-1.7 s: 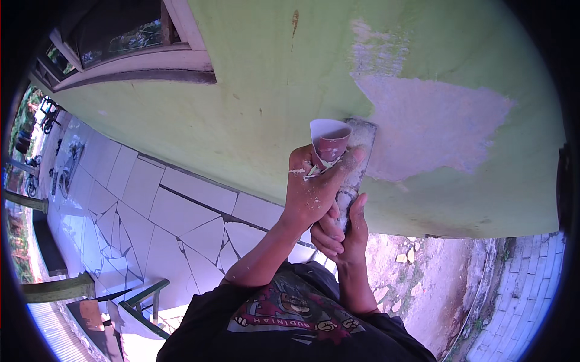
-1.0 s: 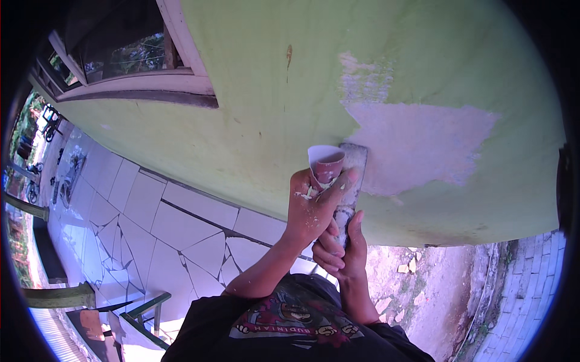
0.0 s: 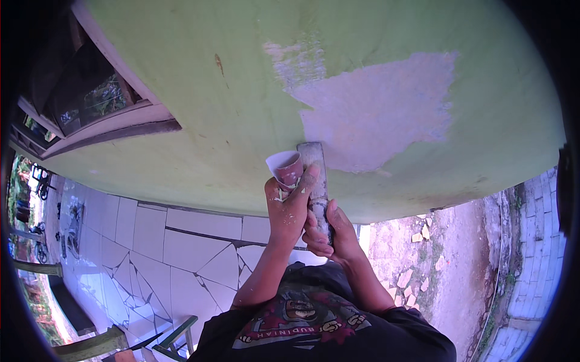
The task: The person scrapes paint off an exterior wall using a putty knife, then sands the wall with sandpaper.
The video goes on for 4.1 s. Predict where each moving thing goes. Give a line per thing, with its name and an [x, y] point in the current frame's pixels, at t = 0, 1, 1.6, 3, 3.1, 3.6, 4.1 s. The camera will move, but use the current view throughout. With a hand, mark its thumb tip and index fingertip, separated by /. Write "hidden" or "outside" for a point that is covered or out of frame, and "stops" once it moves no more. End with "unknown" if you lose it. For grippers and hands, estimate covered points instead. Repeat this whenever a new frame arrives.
metal putty knife: [316, 188] [351, 202] [352, 199] [338, 200] [336, 195] [335, 201] [329, 192]
rolled reddish sandpaper: [286, 169] [325, 196] [326, 194] [312, 191] [309, 185] [310, 191] [302, 180]
left hand: [314, 166]/[296, 173] [343, 189]/[347, 198] [341, 184]/[347, 192] [333, 184]/[335, 196] [331, 182]/[332, 189] [329, 184]/[330, 191] [326, 178]/[323, 191]
right hand: [339, 197]/[314, 223] [366, 210]/[356, 230] [364, 201]/[355, 224] [353, 206]/[342, 229] [352, 202]/[341, 225] [350, 204]/[337, 228] [345, 201]/[330, 226]

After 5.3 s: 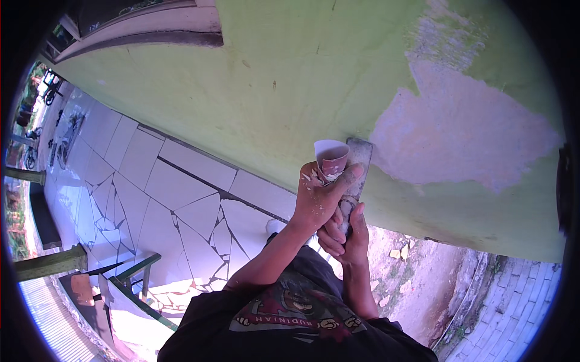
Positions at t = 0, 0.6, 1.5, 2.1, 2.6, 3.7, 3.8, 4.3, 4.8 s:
metal putty knife: [352, 186] [363, 174] [358, 169] [367, 161] [351, 183] [340, 164] [336, 169] [353, 154] [368, 157]
rolled reddish sandpaper: [332, 159] [337, 144] [332, 140] [342, 129] [333, 154] [318, 125] [318, 132] [329, 113] [344, 111]
left hand: [357, 175]/[349, 171] [371, 156]/[360, 167] [362, 157]/[352, 154] [371, 147]/[359, 154] [359, 159]/[345, 161] [354, 145]/[342, 142] [351, 140]/[337, 137] [367, 134]/[351, 137] [385, 134]/[364, 148]
right hand: [366, 201]/[338, 221] [379, 192]/[346, 213] [371, 193]/[334, 211] [378, 188]/[336, 207] [363, 200]/[332, 219] [354, 187]/[317, 206] [349, 191]/[312, 211] [368, 180]/[324, 201] [380, 182]/[341, 206]

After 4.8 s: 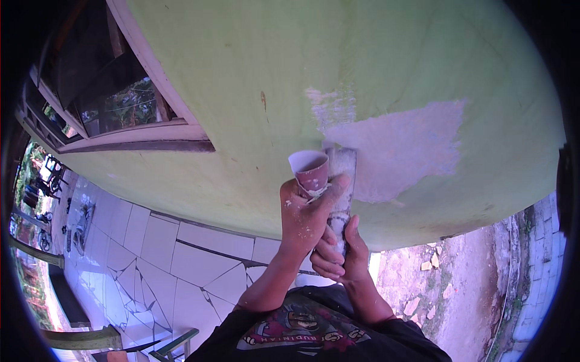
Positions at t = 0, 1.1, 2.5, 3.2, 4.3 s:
metal putty knife: [340, 197] [349, 225] [356, 228] [356, 231] [369, 229]
rolled reddish sandpaper: [310, 172] [323, 214] [334, 221] [334, 221] [348, 221]
left hand: [343, 177]/[334, 192] [341, 212]/[343, 216] [354, 218]/[354, 221] [355, 223]/[356, 227] [364, 220]/[367, 224]
right hand: [359, 211]/[333, 240] [365, 229]/[351, 251] [367, 235]/[360, 254] [369, 240]/[360, 260] [382, 237]/[379, 258]

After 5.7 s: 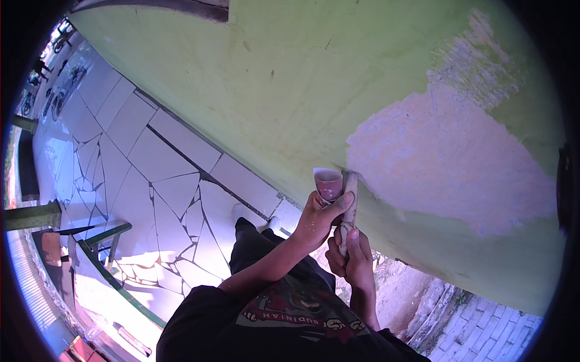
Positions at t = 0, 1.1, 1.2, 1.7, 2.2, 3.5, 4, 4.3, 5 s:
metal putty knife: [348, 213] [338, 205] [343, 208] [337, 199] [340, 199] [331, 195] [335, 181] [333, 188] [322, 190]
rolled reddish sandpaper: [328, 185] [321, 175] [325, 179] [315, 168] [321, 170] [318, 165] [318, 147] [320, 157] [314, 161]
left hand: [347, 192]/[347, 193] [342, 188]/[342, 193] [346, 192]/[344, 196] [336, 182]/[336, 186] [344, 183]/[341, 189] [342, 176]/[328, 188] [344, 164]/[336, 166] [341, 177]/[332, 180] [338, 174]/[331, 171]
right hand: [358, 226]/[338, 243] [352, 220]/[329, 236] [355, 223]/[331, 239] [349, 215]/[326, 232] [354, 216]/[328, 234] [344, 215]/[310, 224] [349, 202]/[311, 211] [344, 208]/[307, 214] [332, 209]/[293, 219]

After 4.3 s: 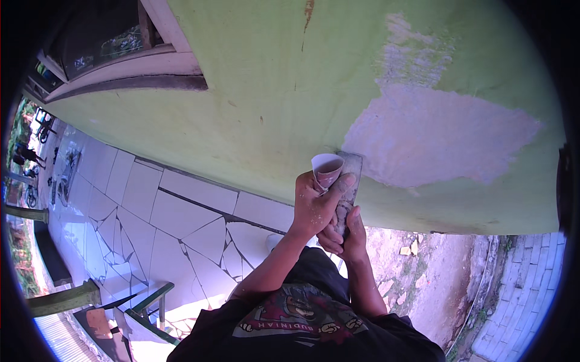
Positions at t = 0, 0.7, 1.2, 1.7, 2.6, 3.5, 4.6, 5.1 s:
metal putty knife: [346, 193] [338, 198] [336, 191] [332, 188] [324, 194] [324, 189] [323, 181] [333, 169]
rolled reddish sandpaper: [326, 171] [322, 176] [316, 168] [314, 166] [308, 170] [310, 165] [298, 149] [307, 126]
left hand: [350, 181]/[343, 186] [346, 180]/[340, 180] [341, 175]/[330, 184] [340, 171]/[331, 174] [334, 174]/[326, 170] [332, 172]/[325, 174] [337, 150]/[325, 158] [342, 145]/[328, 157]
right hand: [362, 207]/[333, 223] [352, 211]/[323, 231] [346, 207]/[316, 223] [343, 203]/[313, 221] [334, 208]/[302, 227] [336, 203]/[302, 220] [337, 198]/[300, 221] [348, 188]/[306, 217]

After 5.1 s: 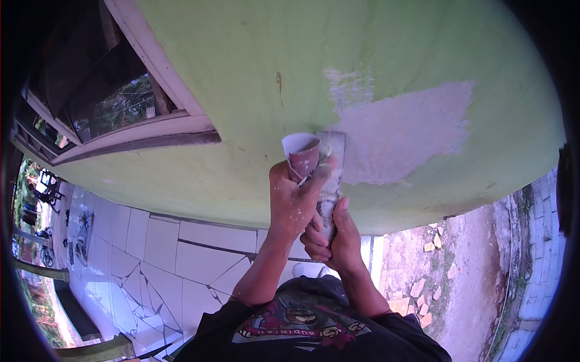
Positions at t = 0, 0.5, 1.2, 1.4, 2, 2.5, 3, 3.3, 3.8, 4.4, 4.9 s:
metal putty knife: [330, 184] [332, 170] [323, 179] [325, 186] [324, 181] [332, 223] [366, 235] [368, 215] [364, 207] [374, 201] [384, 202]
rolled reddish sandpaper: [301, 155] [302, 138] [292, 147] [296, 156] [291, 156] [312, 215] [335, 223] [344, 215] [356, 203] [367, 197] [379, 197]
left hand: [331, 162]/[324, 175] [336, 150]/[327, 162] [325, 145]/[313, 156] [335, 139]/[324, 150] [327, 155]/[319, 169] [330, 217]/[328, 220] [343, 223]/[337, 219] [361, 220]/[356, 221] [365, 207]/[359, 205] [373, 201]/[364, 202] [387, 201]/[378, 202]
right hand: [347, 196]/[319, 228] [348, 189]/[317, 221] [344, 189]/[313, 225] [348, 193]/[317, 231] [344, 192]/[316, 225] [347, 233]/[326, 243] [367, 241]/[366, 231] [376, 230]/[362, 236] [363, 224]/[338, 232] [369, 217]/[340, 220] [382, 219]/[356, 228]

